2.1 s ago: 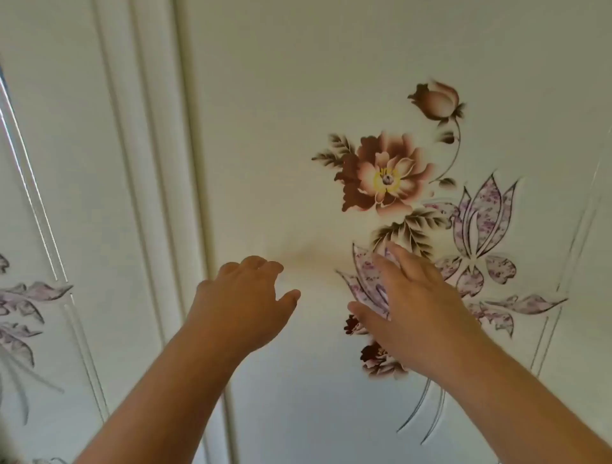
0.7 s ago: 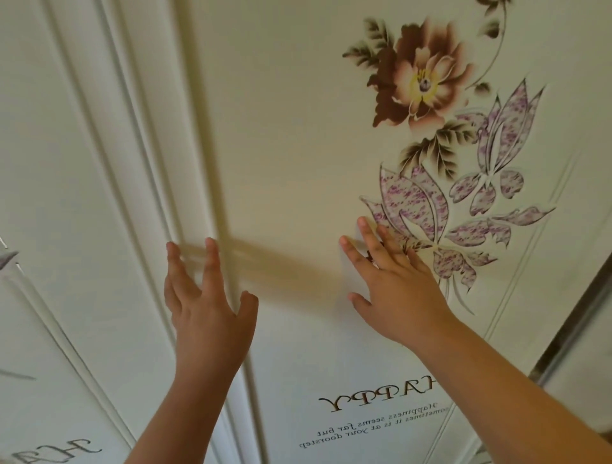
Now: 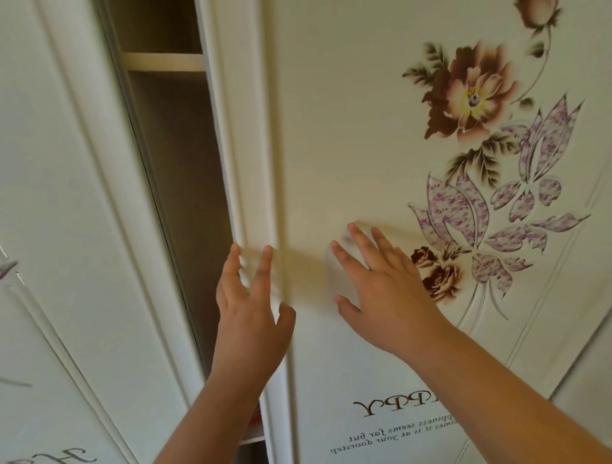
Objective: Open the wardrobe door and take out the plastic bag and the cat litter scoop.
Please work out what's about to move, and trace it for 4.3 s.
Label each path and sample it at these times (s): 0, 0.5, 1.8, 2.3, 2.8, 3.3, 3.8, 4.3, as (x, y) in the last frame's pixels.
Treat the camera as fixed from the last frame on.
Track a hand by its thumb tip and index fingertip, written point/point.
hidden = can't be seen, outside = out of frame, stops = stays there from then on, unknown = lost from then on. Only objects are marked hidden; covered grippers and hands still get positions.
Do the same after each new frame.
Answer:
white sliding wardrobe door with flower print: (426, 215) (486, 211) outside outside outside (477, 326) stops
left hand: (287, 305)/(266, 248) (324, 284)/(311, 228) (456, 241)/(492, 204) (507, 232)/(545, 198) (561, 233)/(583, 198) (497, 244)/(498, 213) (325, 330)/(317, 312) (286, 370)/(281, 351)
right hand: (337, 292)/(335, 238) (358, 289)/(354, 235) (500, 273)/(500, 229) (544, 262)/(549, 224) (568, 253)/(584, 219) (531, 252)/(545, 220) (389, 317)/(386, 293) (337, 343)/(335, 321)

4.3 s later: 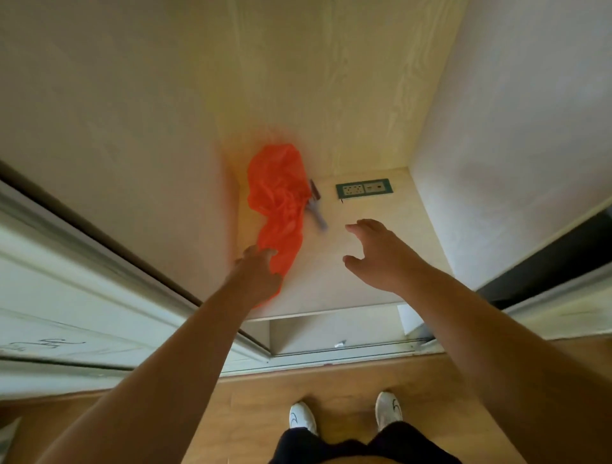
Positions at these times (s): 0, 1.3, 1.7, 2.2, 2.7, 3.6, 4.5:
red plastic bag: (279, 203) (278, 201) (245, 186) (317, 236) (351, 234) (347, 231) (388, 253)
left hand: (277, 277)/(274, 250) (280, 278)/(277, 271) (316, 177)/(325, 167) (336, 159)/(341, 135) (338, 287)/(341, 263) (348, 171)/(367, 161) (293, 185)/(298, 165)
right hand: (346, 256)/(348, 222) (326, 265)/(326, 234) (317, 217)/(313, 165) (362, 141)/(356, 129) (385, 133)/(373, 128) (364, 174)/(358, 104) (390, 137)/(388, 116)

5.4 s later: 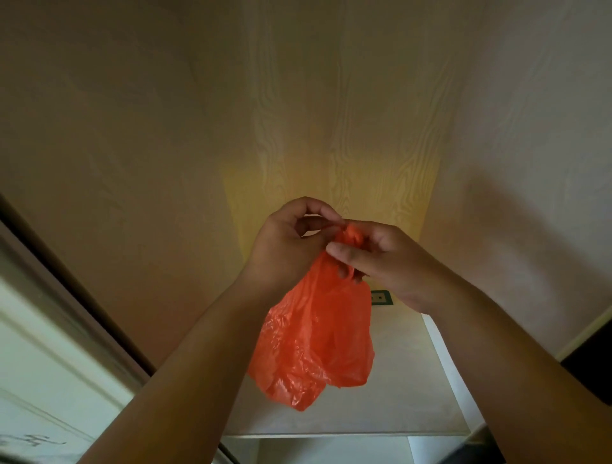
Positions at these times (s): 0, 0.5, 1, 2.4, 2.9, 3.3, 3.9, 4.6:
red plastic bag: (316, 330) (331, 362) (350, 340) (337, 413) (336, 413) (348, 427) (321, 440) (248, 440)
left hand: (331, 233)/(335, 219) (331, 317)/(317, 249) (322, 343)/(316, 310) (324, 271)/(317, 258) (295, 282)/(318, 262) (308, 307)/(313, 299) (306, 294)/(316, 285) (252, 308)/(259, 302)
right hand: (330, 245)/(324, 243) (345, 227)/(346, 241) (379, 211)/(377, 227) (317, 332)/(307, 289) (312, 325)/(331, 254) (309, 343)/(321, 252) (301, 329)/(292, 317) (307, 333)/(319, 312)

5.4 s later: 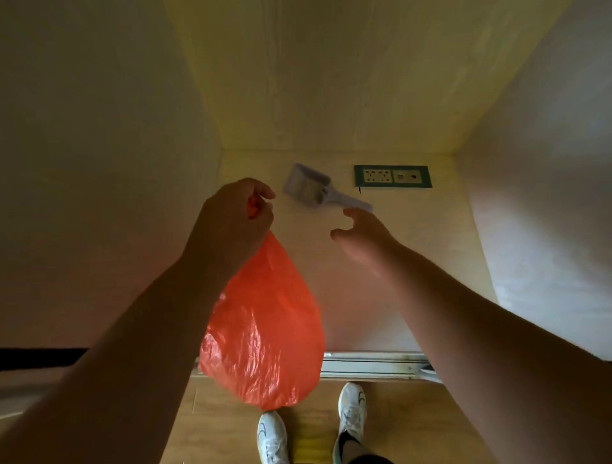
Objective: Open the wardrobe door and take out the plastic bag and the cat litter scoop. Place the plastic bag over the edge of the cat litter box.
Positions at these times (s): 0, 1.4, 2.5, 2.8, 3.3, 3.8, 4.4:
red plastic bag: (265, 325) (336, 341) hidden hidden hidden hidden hidden
gray slotted cat litter scoop: (320, 190) (396, 203) hidden hidden hidden hidden hidden
left hand: (267, 205)/(274, 197) (338, 193)/(353, 183) unknown
right hand: (332, 232)/(345, 208) (407, 227)/(428, 218) unknown

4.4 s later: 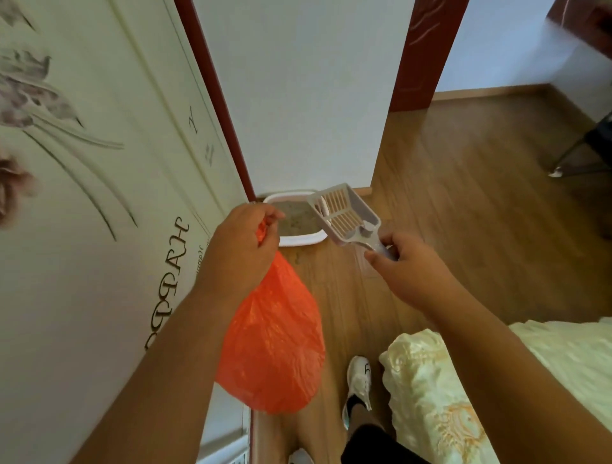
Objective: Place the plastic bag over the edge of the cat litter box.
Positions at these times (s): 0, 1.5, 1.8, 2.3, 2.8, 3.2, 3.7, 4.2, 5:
red plastic bag: (274, 335) (269, 178) (283, 194) (295, 221) (299, 235) (304, 238) (314, 235) (308, 239) (302, 235)
gray slotted cat litter scoop: (351, 221) (302, 148) (304, 165) (313, 194) (312, 208) (306, 206) (308, 205) (308, 202) (313, 198)
left hand: (275, 223)/(283, 214) (270, 144)/(272, 138) (280, 166)/(283, 161) (292, 200)/(295, 195) (297, 214)/(299, 210) (302, 215)/(302, 211) (304, 220)/(301, 205) (305, 215)/(301, 211) (288, 213)/(293, 213)
right hand: (367, 250)/(370, 242) (308, 160)/(310, 158) (311, 174)/(314, 173) (317, 203)/(319, 203) (316, 217)/(319, 215) (312, 214)/(313, 213) (306, 214)/(305, 211) (305, 214)/(307, 209) (308, 213)/(311, 206)

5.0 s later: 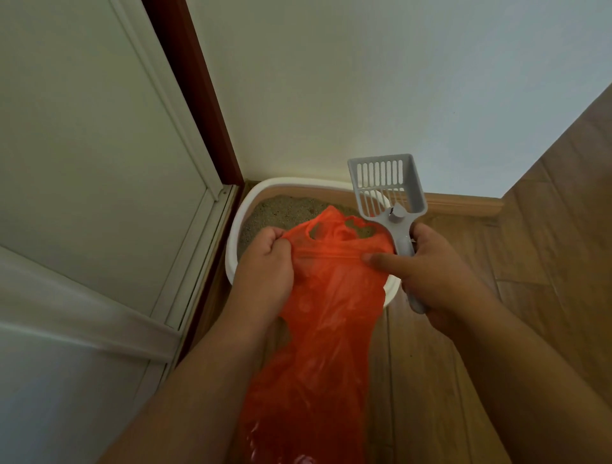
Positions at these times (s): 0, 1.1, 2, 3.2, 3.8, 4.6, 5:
red plastic bag: (320, 340) (374, 329) (354, 335) (339, 372) (338, 367) (348, 350) (331, 336)
gray slotted cat litter scoop: (392, 203) (407, 196) (430, 193) (335, 227) (338, 253) (383, 252) (341, 237)
left hand: (283, 241)/(302, 243) (317, 328)/(319, 256) (281, 254)/(301, 244) (319, 270)/(330, 272) (282, 298)/(282, 283) (226, 338)/(243, 283) (288, 314)/(285, 256)
right hand: (361, 255)/(376, 229) (390, 246)/(386, 236) (413, 244)/(420, 234) (333, 283)/(318, 274) (348, 295)/(348, 293) (396, 282)/(398, 271) (358, 263)/(365, 248)

